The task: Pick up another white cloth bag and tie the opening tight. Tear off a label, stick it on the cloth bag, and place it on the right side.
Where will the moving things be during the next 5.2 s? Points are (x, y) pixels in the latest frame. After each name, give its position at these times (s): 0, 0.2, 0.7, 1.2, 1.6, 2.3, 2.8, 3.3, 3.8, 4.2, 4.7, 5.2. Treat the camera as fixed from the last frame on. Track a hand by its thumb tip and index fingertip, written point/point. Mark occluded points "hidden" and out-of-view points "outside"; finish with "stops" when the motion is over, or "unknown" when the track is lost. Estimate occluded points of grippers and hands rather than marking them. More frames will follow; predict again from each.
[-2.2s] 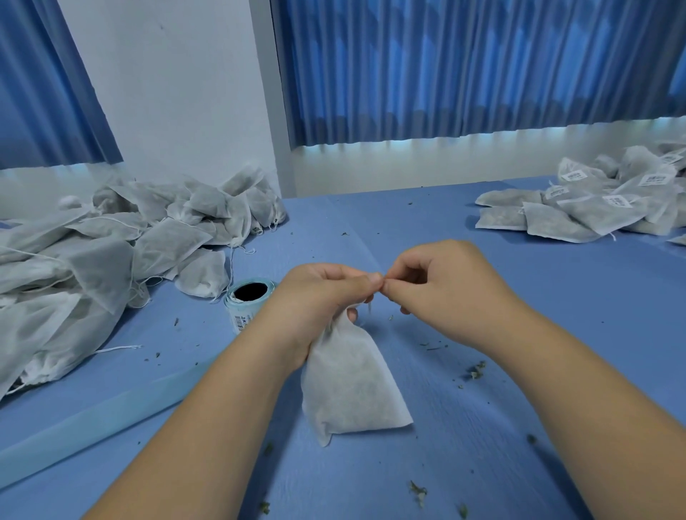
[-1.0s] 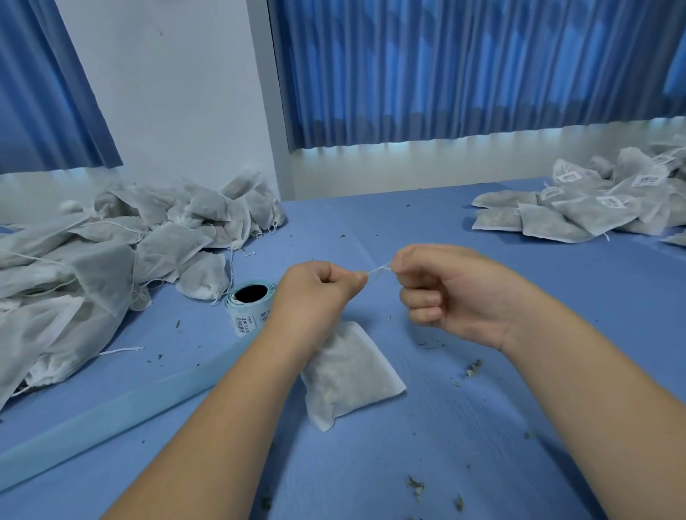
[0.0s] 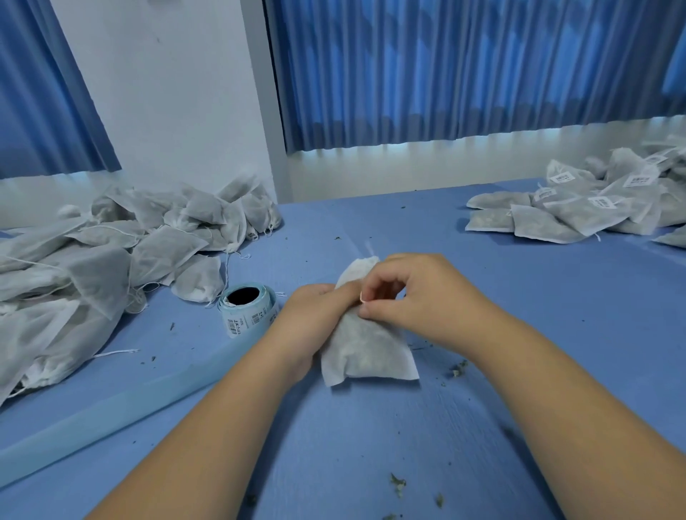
white cloth drawstring bag: (367, 341) (372, 333) (343, 332) (167, 418) (97, 441) (84, 445) (82, 448) (80, 449) (94, 449) (180, 392) (277, 408) (253, 405)
white barcode label: hidden hidden hidden hidden hidden hidden hidden (197, 365) (233, 354) (190, 328) (229, 321) (221, 356)
label roll with blue backing: (247, 308) (247, 308) (247, 308) (247, 308) (232, 310) (225, 314) (223, 314) (230, 311) stops
left hand: (371, 286)/(367, 309) (357, 280)/(362, 303) (341, 298)/(340, 315) (164, 360)/(156, 386) (105, 369)/(87, 403) (99, 382)/(73, 417) (98, 385)/(69, 421) (95, 385)/(65, 423) (104, 381)/(82, 418) (188, 336)/(190, 356) (288, 358)/(304, 336) (267, 354)/(293, 312)
right hand: (357, 310)/(363, 307) (366, 305)/(361, 306) (367, 302)/(324, 305) (299, 345)/(280, 309) (232, 338)/(224, 314) (219, 349)/(216, 353) (231, 346)/(210, 348) (256, 345)/(251, 335) (300, 331)/(279, 327) (297, 325)/(277, 303) (294, 320)/(279, 300) (299, 324)/(274, 327)

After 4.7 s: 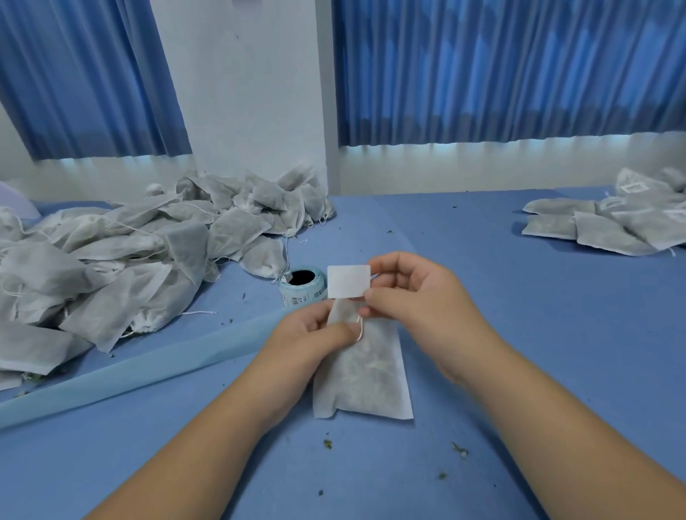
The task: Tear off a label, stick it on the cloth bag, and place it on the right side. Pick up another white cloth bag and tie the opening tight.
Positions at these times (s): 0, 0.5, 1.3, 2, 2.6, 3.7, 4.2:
white cloth drawstring bag: (362, 365) (351, 357) (352, 342) (346, 357) (364, 353) outside outside
white barcode label: (348, 281) (347, 306) (348, 309) (348, 323) (355, 317) outside outside
left hand: (360, 329)/(373, 313) (345, 322)/(366, 290) (343, 305)/(341, 287) (343, 300)/(354, 315) (351, 321)/(366, 313) (532, 255)/(539, 253) (384, 252)/(395, 259)
right hand: (367, 297)/(359, 277) (373, 300)/(353, 299) (347, 302)/(368, 295) (347, 302)/(335, 317) (363, 299)/(352, 308) (665, 256)/(666, 260) (413, 257)/(410, 260)

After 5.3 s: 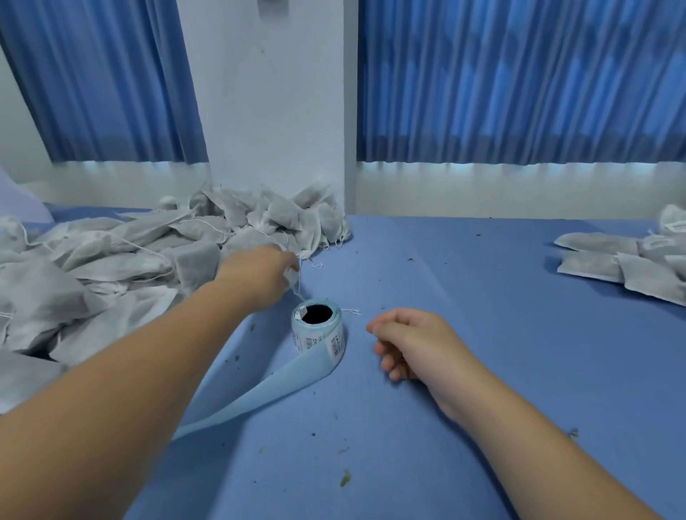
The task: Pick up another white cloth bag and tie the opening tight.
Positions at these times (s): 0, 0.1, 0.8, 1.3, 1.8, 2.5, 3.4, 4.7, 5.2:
white cloth drawstring bag: (289, 277) (294, 259) (432, 298) (427, 313) (414, 303) (416, 303) (437, 379) (420, 387) (426, 395)
left hand: (283, 275)/(296, 267) (289, 255)/(302, 247) (444, 257)/(467, 257) (425, 281)/(432, 275) (417, 293)/(411, 286) (422, 300)/(418, 280) (479, 332)/(491, 349) (466, 321)/(464, 331) (470, 332)/(472, 346)
right hand: (373, 330)/(368, 335) (374, 329)/(368, 332) (449, 261)/(455, 274) (444, 295)/(450, 308) (436, 303)/(438, 311) (440, 305)/(447, 315) (511, 290)/(513, 303) (486, 333)/(483, 342) (474, 324)/(479, 340)

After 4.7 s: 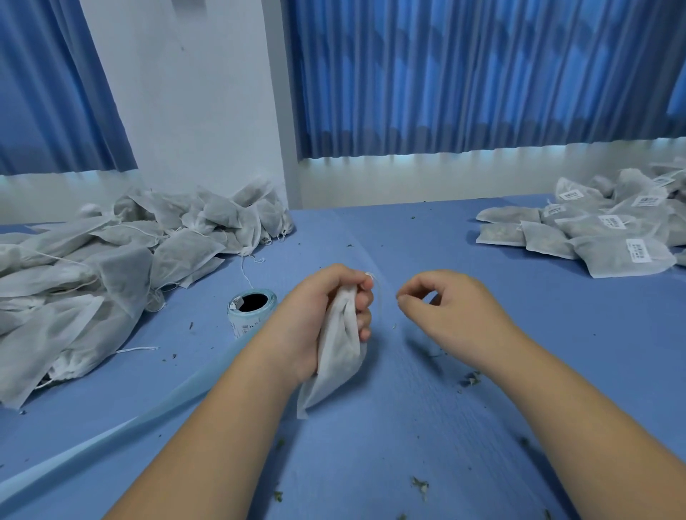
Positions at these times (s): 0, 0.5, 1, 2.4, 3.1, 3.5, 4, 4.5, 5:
white cloth drawstring bag: (339, 348) (345, 355) (351, 362) (349, 363) (344, 368) (343, 369) (346, 374) (341, 379) (346, 372)
left hand: (373, 285)/(371, 294) (378, 295)/(379, 306) (389, 308)/(389, 322) (396, 301)/(398, 314) (385, 294)/(394, 304) (391, 308)/(386, 323) (388, 312)/(393, 322) (398, 322)/(395, 334) (399, 310)/(396, 321)
right hand: (400, 297)/(397, 304) (382, 288)/(385, 300) (392, 308)/(397, 315) (394, 301)/(391, 296) (394, 300)/(394, 315) (394, 313)/(394, 323) stops

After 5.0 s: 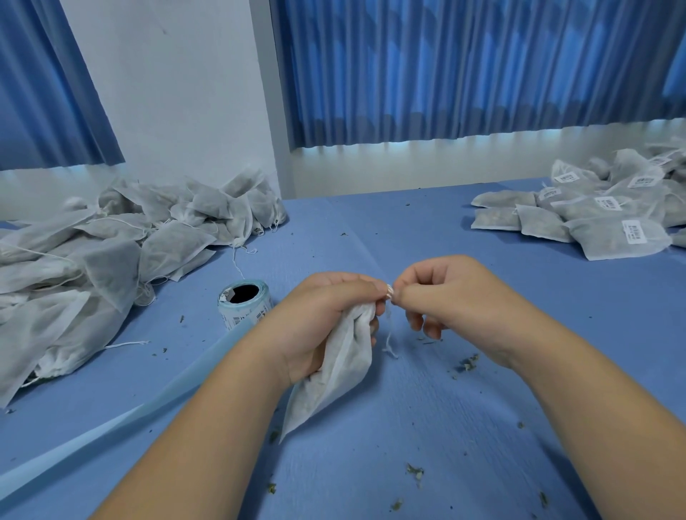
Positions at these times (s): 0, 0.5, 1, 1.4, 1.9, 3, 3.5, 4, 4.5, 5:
white cloth drawstring bag: (339, 361) (334, 358) (334, 362) (328, 363) (333, 363) (331, 370) (432, 360) (426, 353) (389, 328) (387, 325)
left hand: (391, 297)/(388, 308) (383, 292)/(385, 301) (387, 292)/(382, 301) (385, 293)/(387, 301) (387, 280)/(386, 290) (363, 273)/(369, 285) (392, 315)/(406, 324) (429, 316)/(418, 330) (380, 270)/(373, 300) (388, 284)/(379, 305)
right hand: (390, 298)/(392, 310) (383, 292)/(390, 298) (377, 291)/(383, 308) (408, 269)/(411, 282) (402, 260)/(412, 267) (399, 283)/(431, 280) (486, 226)/(502, 234) (475, 206)/(501, 219) (391, 297)/(400, 299) (409, 294)/(379, 297)

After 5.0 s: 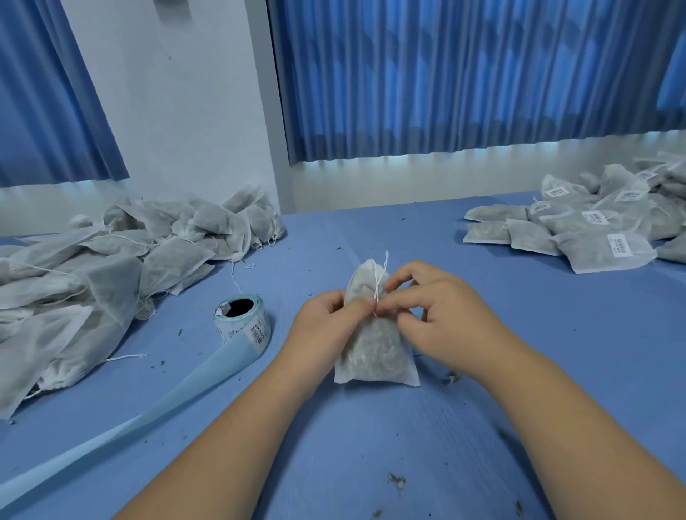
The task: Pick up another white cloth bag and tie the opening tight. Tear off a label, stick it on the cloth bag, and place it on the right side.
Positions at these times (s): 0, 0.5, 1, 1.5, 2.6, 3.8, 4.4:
white cloth drawstring bag: (374, 338) (332, 355) (178, 421) (174, 426) (180, 426) stops
white barcode label: (257, 332) (257, 332) (257, 332) (252, 334) (233, 355) (241, 366) (266, 349)
label roll with blue backing: (241, 318) (241, 318) (241, 318) (233, 322) (225, 329) stops
left hand: (374, 299)/(368, 319) (338, 325)/(338, 332) (153, 389)/(156, 404) (141, 400)/(115, 434) (143, 397)/(121, 422) (144, 399)/(119, 430) (152, 402)/(131, 428)
right hand: (395, 308)/(366, 311) (364, 322)/(337, 320) (309, 351)/(289, 349) (258, 347)/(233, 314) (218, 371)/(204, 339) (252, 357)/(239, 343) (286, 349)/(267, 345)

